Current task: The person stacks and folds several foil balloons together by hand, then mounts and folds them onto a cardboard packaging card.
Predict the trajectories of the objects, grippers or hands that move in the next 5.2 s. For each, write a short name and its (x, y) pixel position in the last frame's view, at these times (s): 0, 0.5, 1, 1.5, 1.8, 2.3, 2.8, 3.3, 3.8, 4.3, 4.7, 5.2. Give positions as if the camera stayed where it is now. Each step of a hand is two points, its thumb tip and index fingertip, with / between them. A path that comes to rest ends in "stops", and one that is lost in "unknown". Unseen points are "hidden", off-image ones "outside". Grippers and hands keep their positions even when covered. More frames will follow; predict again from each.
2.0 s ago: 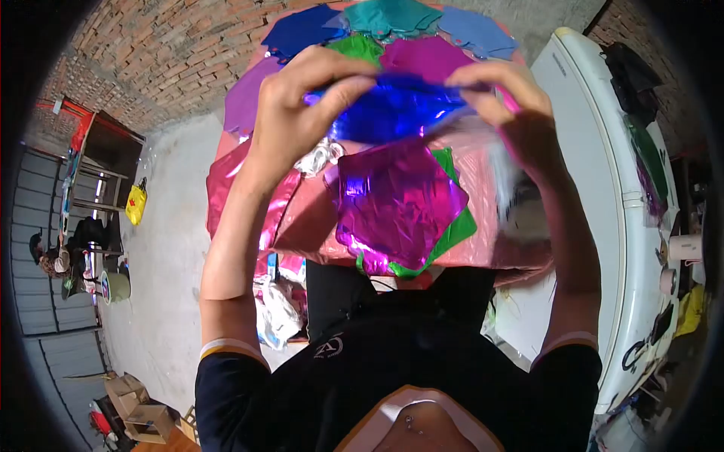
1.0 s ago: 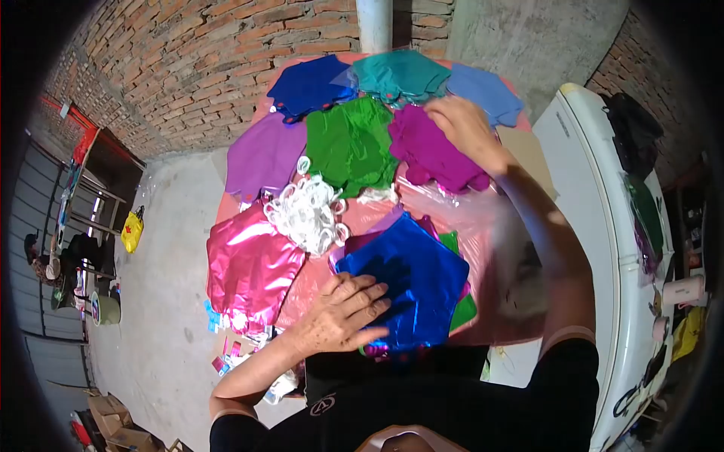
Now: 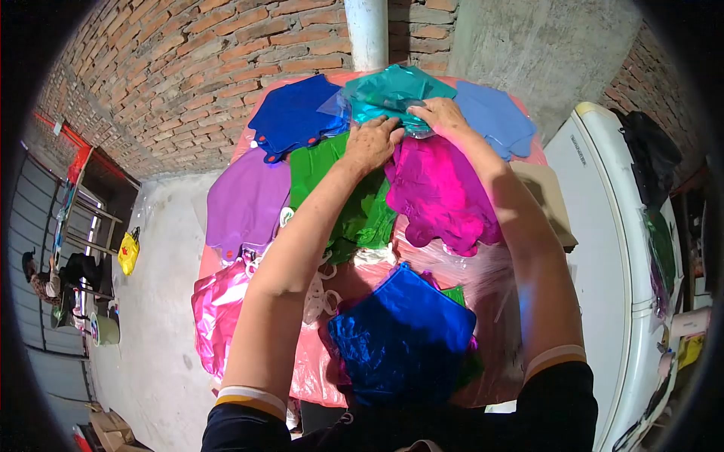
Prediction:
teal foil balloon: (396, 94) (450, 81) (407, 329) (393, 334) stops
light blue foil balloon: (496, 118) (496, 118) (496, 118) (491, 113) (490, 114) (496, 114) (505, 90) (510, 86) (520, 67) (510, 52) (488, 252) (388, 362)
left hand: (402, 132)/(394, 120) (408, 120)/(403, 117) (374, 337)/(378, 329) (335, 371)/(332, 358) (323, 373)/(311, 354) (327, 368)/(328, 359) (341, 375)/(344, 366) (347, 377)/(350, 370) (355, 386)/(355, 379) (365, 395)/(367, 385) (348, 415)/(347, 406) (351, 413)/(366, 412)
right hand: (409, 112)/(420, 114) (498, 138)/(492, 121) (443, 384)/(431, 351) (490, 136)/(494, 132) (494, 129)/(495, 128) (510, 92)/(514, 97) (527, 41)/(524, 43) (538, 25)/(534, 29) (549, 19)/(547, 17) (522, 7)/(521, 4) (484, 284)/(473, 244) (406, 409)/(391, 396)

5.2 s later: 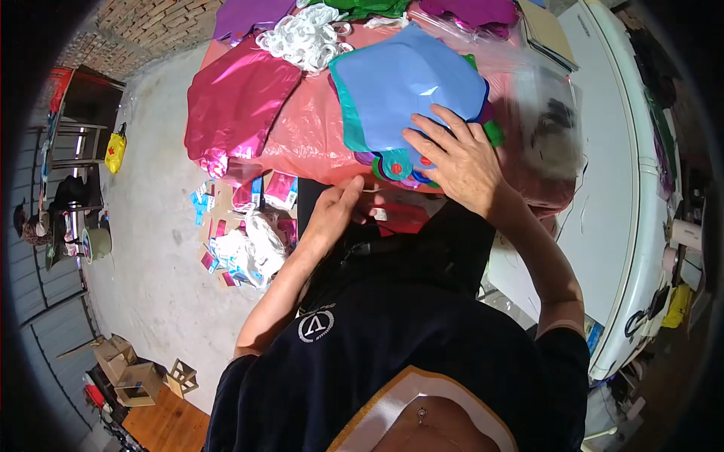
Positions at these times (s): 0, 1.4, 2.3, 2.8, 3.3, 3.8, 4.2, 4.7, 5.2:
light blue foil balloon: (407, 88) (410, 103) (409, 105) (410, 103) (410, 104) (409, 101) (410, 109) (411, 111) (380, 137)
stack of multicolored foil balloons: (413, 104) (415, 111) (414, 112) (414, 110) (414, 111) (413, 108) (414, 114) (415, 118) (385, 146)
left hand: (358, 178)/(374, 190) (392, 165)/(411, 189) (402, 156)/(419, 188) (414, 156)/(429, 188) (412, 156)/(432, 184) (412, 155)/(429, 175) (422, 165)/(433, 189) (415, 165)/(424, 183) (354, 191)/(362, 223)
right hand: (426, 166)/(411, 134) (456, 195)/(455, 179) (423, 205)/(424, 180) (437, 206)/(443, 185) (429, 207)/(431, 188) (424, 191)/(428, 186) (424, 190)/(421, 189) (422, 195)/(412, 202) (484, 175)/(485, 149)

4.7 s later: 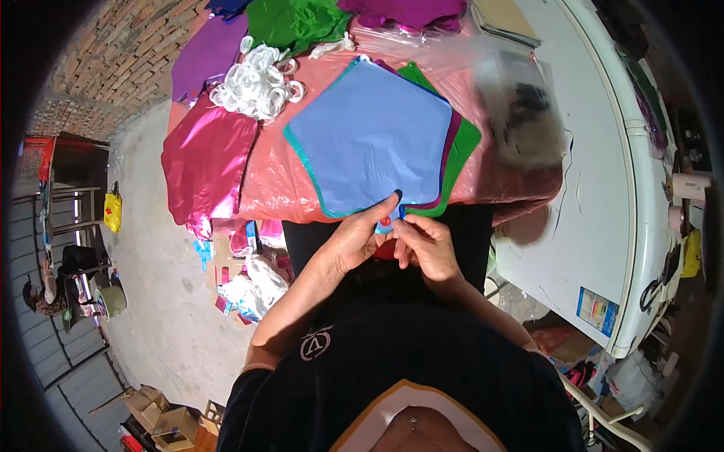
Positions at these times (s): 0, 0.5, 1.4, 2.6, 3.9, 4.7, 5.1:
light blue foil balloon: (371, 138) (346, 171) (355, 177) (348, 178) (330, 178) (328, 169) (326, 171)
stack of multicolored foil balloons: (380, 140) (356, 176) (357, 175) (348, 176) (334, 179) (329, 169) (326, 171)
left hand: (386, 192)/(399, 207) (331, 232)/(347, 259) (330, 227)/(336, 255) (324, 225)/(335, 255) (306, 221)/(325, 243) (319, 230)/(325, 269) (310, 218)/(329, 252)
right hand: (397, 222)/(390, 230) (457, 189)/(452, 163) (406, 106)/(358, 79) (409, 98)/(364, 72) (410, 112)/(384, 95) (364, 88)/(365, 83) (348, 101)/(328, 97)

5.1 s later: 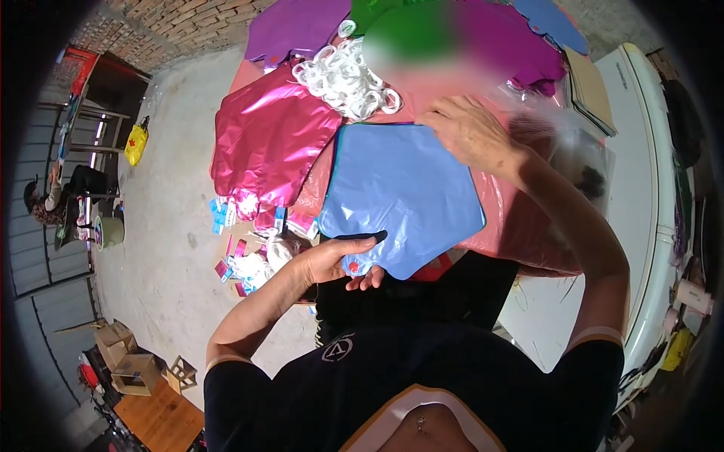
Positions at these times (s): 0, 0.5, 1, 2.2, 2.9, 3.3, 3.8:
light blue foil balloon: (400, 195) (415, 208) (412, 208) (408, 217) (403, 214) (398, 209) (397, 212)
stack of multicolored foil balloons: (400, 195) (415, 208) (412, 208) (408, 217) (403, 214) (398, 209) (397, 212)
left hand: (371, 236)/(378, 272) (396, 253)/(396, 289) (403, 250)/(401, 281) (381, 239)/(391, 269) (365, 240)/(379, 266) (361, 233)/(375, 268) (359, 232)/(371, 266)
right hand: (440, 133)/(423, 121) (424, 143)/(413, 130) (400, 143)/(379, 128) (373, 145)/(348, 132) (468, 155)/(454, 134) (459, 138)/(445, 120) (466, 154)/(442, 136)

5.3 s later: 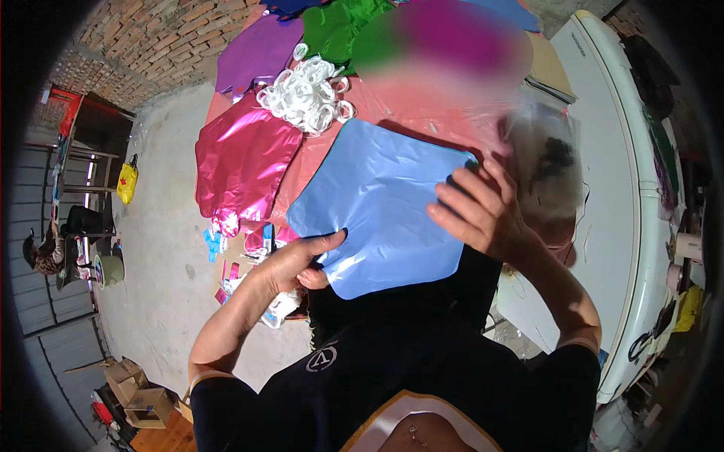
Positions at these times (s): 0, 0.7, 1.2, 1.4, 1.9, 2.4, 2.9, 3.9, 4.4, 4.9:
light blue foil balloon: (382, 209) (387, 173) (387, 168) (387, 169) (390, 170) (386, 176) (385, 162) (373, 158) (388, 159) (388, 167)
stack of multicolored foil balloons: (382, 209) (387, 182) (387, 177) (388, 178) (390, 177) (386, 180) (387, 170) (383, 181) (389, 170) (389, 178)
left hand: (341, 231)/(339, 261) (397, 258)/(406, 216) (382, 239)/(397, 207) (366, 240)/(376, 215) (358, 230)/(360, 217) (366, 235)/(370, 211) (365, 220)/(364, 210) (335, 213)/(325, 207) (347, 215)/(332, 211) (355, 229)/(346, 216)
right hand: (451, 212)/(431, 205) (441, 207)/(423, 192) (435, 226)/(418, 205) (437, 226)/(424, 208) (459, 163)/(450, 146) (434, 138)/(434, 130) (475, 172)/(452, 163) (445, 188)/(451, 191) (452, 198)/(450, 185) (458, 198)/(452, 193)

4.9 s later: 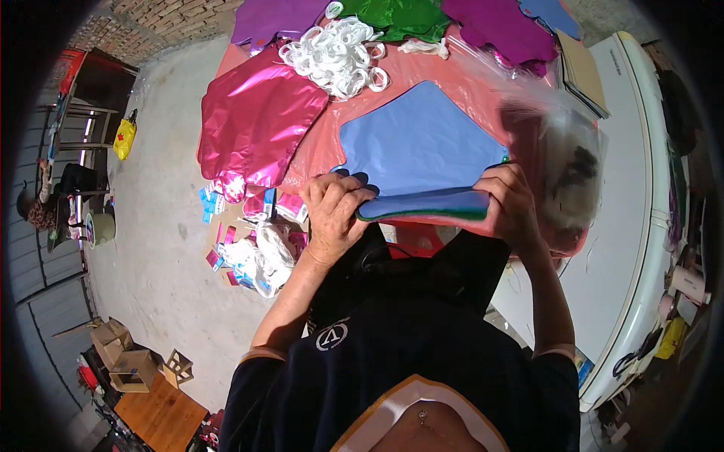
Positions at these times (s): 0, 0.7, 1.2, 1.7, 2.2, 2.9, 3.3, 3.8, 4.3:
light blue foil balloon: (421, 147) (416, 116) (411, 120) (405, 122) (421, 114) (424, 109) (430, 111) (434, 116) (423, 111)
stack of multicolored foil balloons: (421, 158) (417, 145) (411, 146) (404, 147) (424, 145) (424, 144) (432, 146) (428, 151) (420, 146)
left hand: (376, 207)/(369, 193) (362, 176)/(351, 179) (356, 174)/(341, 165) (450, 198)/(440, 146) (421, 186)/(411, 140) (445, 184)/(433, 131) (450, 180)/(434, 126) (449, 183)/(428, 127) (440, 176)/(440, 134)
right hand: (487, 191)/(483, 186) (473, 160)/(482, 164) (469, 158)/(477, 162) (467, 158)/(478, 160) (423, 196)/(432, 154) (452, 217)/(469, 162) (484, 194)/(496, 171) (481, 189)/(491, 183) (472, 176)/(483, 166)

